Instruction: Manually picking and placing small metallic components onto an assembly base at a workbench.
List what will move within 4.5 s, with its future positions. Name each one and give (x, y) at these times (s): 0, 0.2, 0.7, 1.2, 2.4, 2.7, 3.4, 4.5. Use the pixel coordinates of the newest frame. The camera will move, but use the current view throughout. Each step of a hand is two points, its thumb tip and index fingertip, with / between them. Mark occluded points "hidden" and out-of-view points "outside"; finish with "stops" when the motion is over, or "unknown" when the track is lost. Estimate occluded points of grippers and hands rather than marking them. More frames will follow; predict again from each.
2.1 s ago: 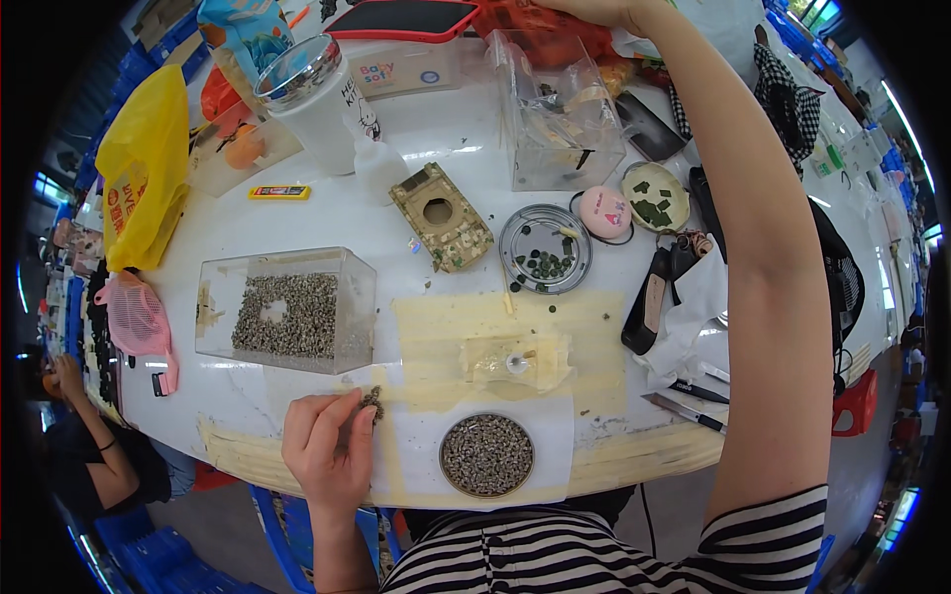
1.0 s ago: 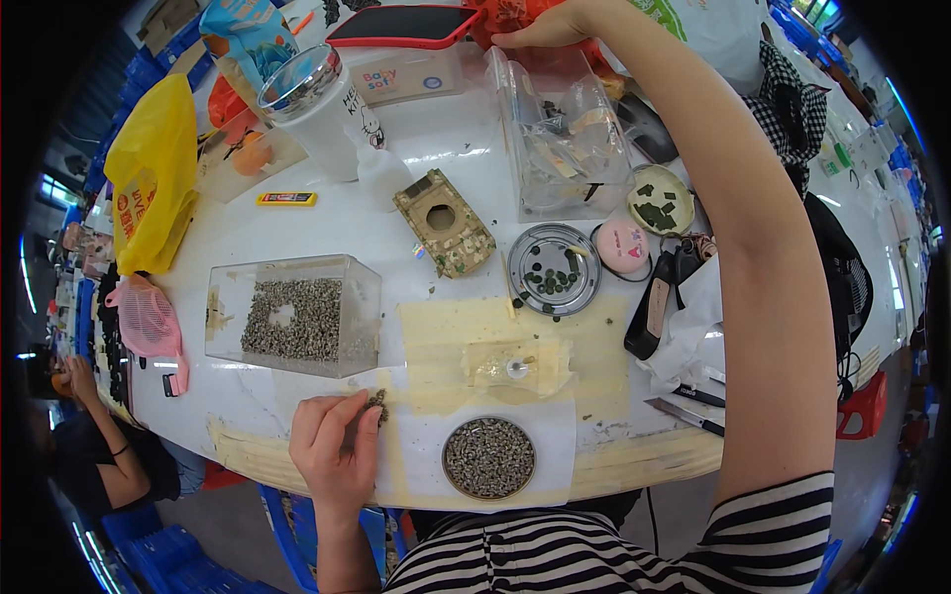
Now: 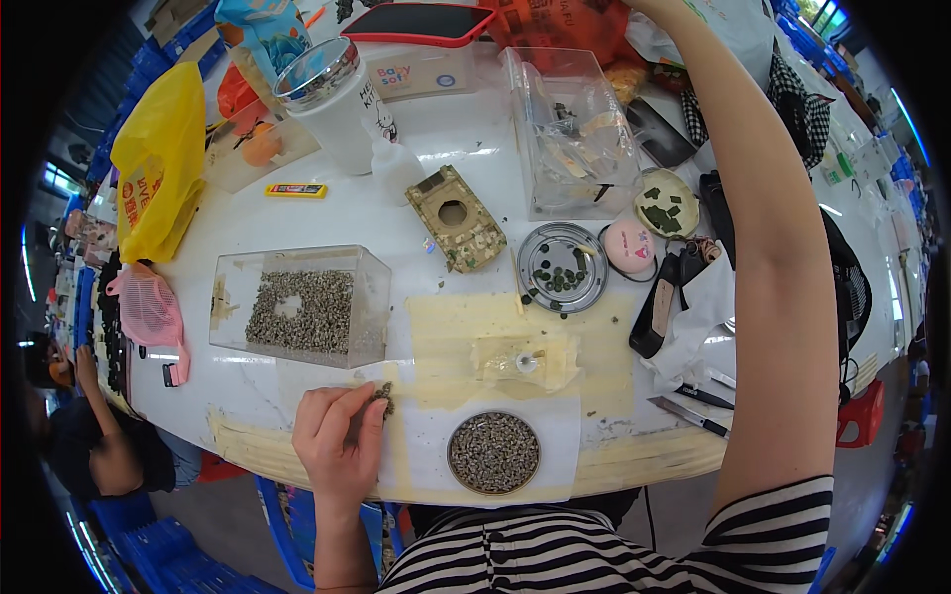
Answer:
red printed plastic bag: (557, 30) (554, 24) (552, 21) (548, 18) (538, 50) stops
left hand: (380, 403)/(368, 389) (379, 404)/(367, 390) (381, 400)/(368, 387) (375, 400)/(366, 388) (377, 412)/(367, 397) (374, 411)/(369, 401) (368, 411)/(365, 400) (382, 427)/(383, 409)
right hand: outside outside outside/(624, 0) (606, 27)/(594, 25) (660, 531)/(683, 474) (610, 557)/(621, 514) (551, 556)/(547, 518) (519, 502)/(516, 479)

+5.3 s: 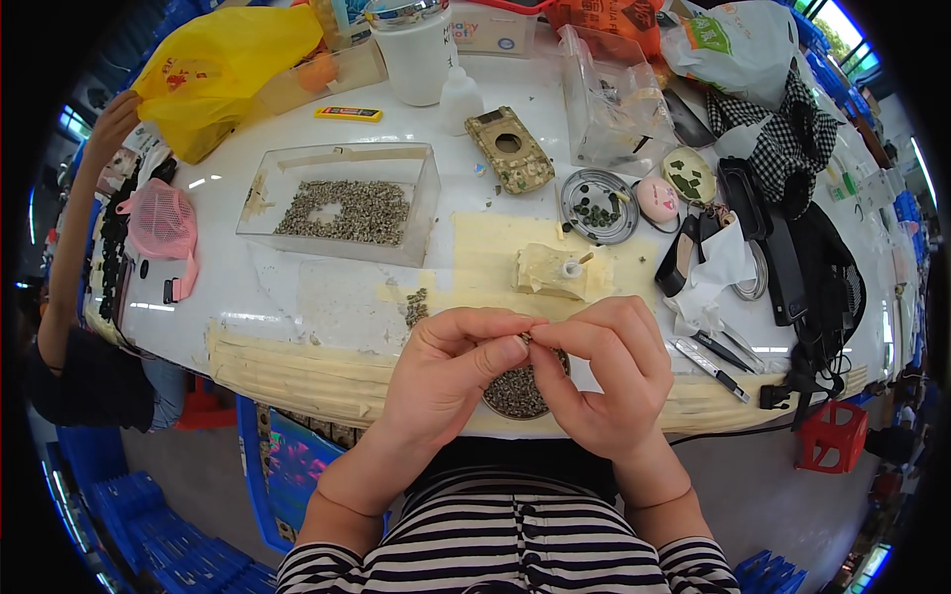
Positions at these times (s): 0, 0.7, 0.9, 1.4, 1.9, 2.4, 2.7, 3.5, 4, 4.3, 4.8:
short brass rod: (585, 258) (585, 258) (585, 258) (585, 258) (585, 258) (585, 258) (585, 258) (585, 258) (593, 255) (601, 301) (588, 301)
left hand: (505, 351)/(517, 320) (514, 355)/(509, 330) (516, 353)/(504, 335) (519, 348)/(517, 325) (521, 348)/(518, 328) (525, 343)/(526, 323) (524, 347)/(524, 329) (525, 341)/(525, 321) (512, 334)/(512, 314) (518, 334)/(519, 314) (520, 336)/(521, 316)
right hand: (538, 340)/(545, 329) (540, 344)/(539, 323) (537, 349)/(531, 316) (542, 338)/(539, 314) (544, 338)/(543, 312) (544, 335)/(553, 322) (550, 343)/(550, 335) (623, 275)/(633, 260) (601, 268)/(612, 258) (601, 300)/(609, 297) (588, 303)/(597, 302)

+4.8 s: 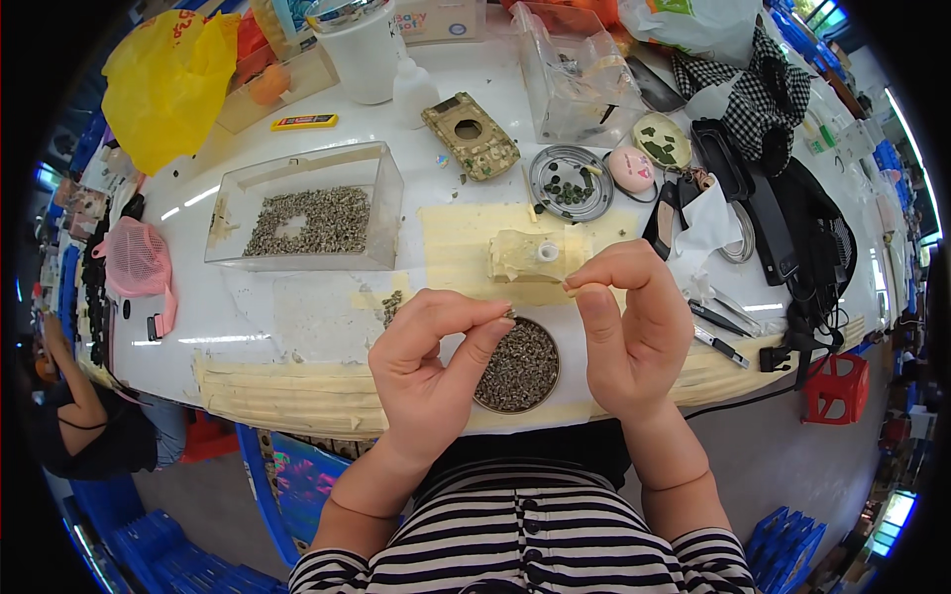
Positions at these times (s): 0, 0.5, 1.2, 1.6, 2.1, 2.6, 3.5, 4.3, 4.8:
tiny metal link assembly: (510, 313) (505, 313) (498, 312) (521, 335) (515, 331) (513, 331) (515, 330) (509, 329) (529, 340)
short brass rod: (568, 285) (565, 287) (565, 243) stops
right hand: (568, 286)/(578, 285) (562, 287)/(579, 285) (565, 262)/(581, 231) (525, 337)/(528, 328) (523, 346)/(524, 318) (522, 348)/(525, 328) (518, 351)/(523, 320) (519, 349)/(520, 323) (532, 355)/(524, 330)

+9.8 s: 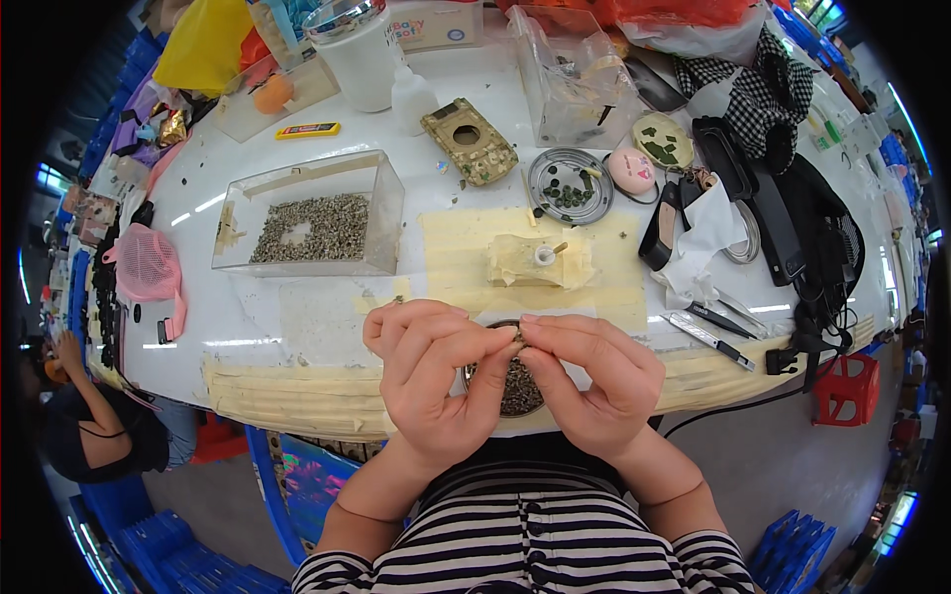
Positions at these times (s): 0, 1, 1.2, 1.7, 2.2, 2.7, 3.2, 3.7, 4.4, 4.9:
tiny metal link assembly: (519, 337) (539, 349) (539, 343) (523, 335) (520, 333) (521, 336) (526, 334) (534, 343) (521, 338) (520, 334)
left hand: (511, 343)/(507, 334) (520, 358)/(525, 343) (518, 353)/(524, 340) (512, 344)/(508, 331) (509, 339)/(503, 328) (512, 344)/(506, 333) (514, 339)/(513, 328) (524, 349)/(522, 336) (514, 346)/(511, 333) (511, 339)/(508, 326)
right hand: (523, 349)/(526, 324) (539, 360)/(527, 331) (541, 355)/(531, 329) (530, 360)/(526, 325) (528, 356)/(530, 330) (538, 352)/(521, 328) (532, 355)/(536, 331) stops

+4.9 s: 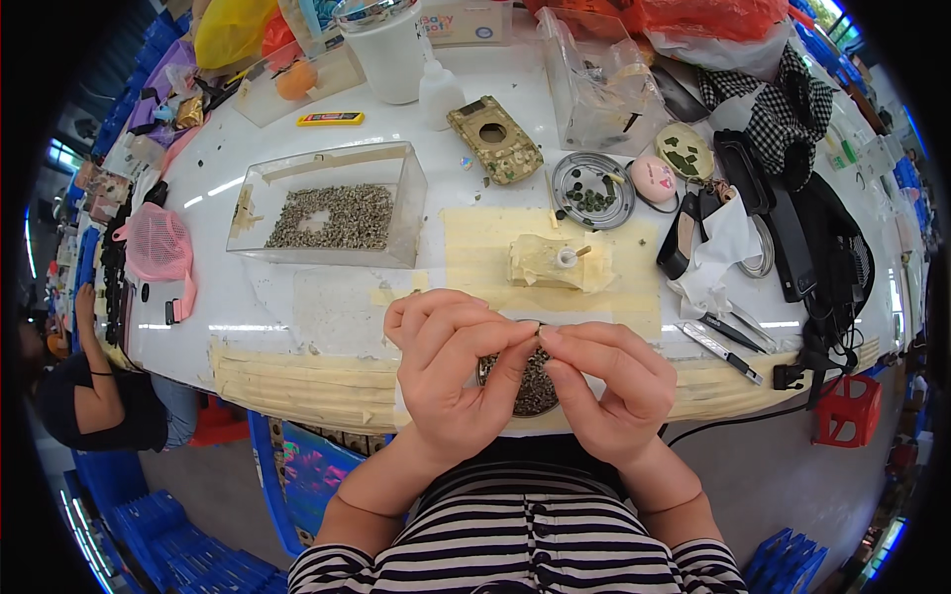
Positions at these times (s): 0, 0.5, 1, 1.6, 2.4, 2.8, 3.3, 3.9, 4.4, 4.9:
right hand: (546, 361)/(547, 334) (547, 355)/(543, 334) (545, 354)/(549, 328) (547, 357)/(552, 335) (549, 353)/(554, 331) (545, 354)/(544, 330) (552, 352)/(555, 330) (556, 351)/(559, 334) (538, 349)/(543, 339) (546, 331)/(550, 333)

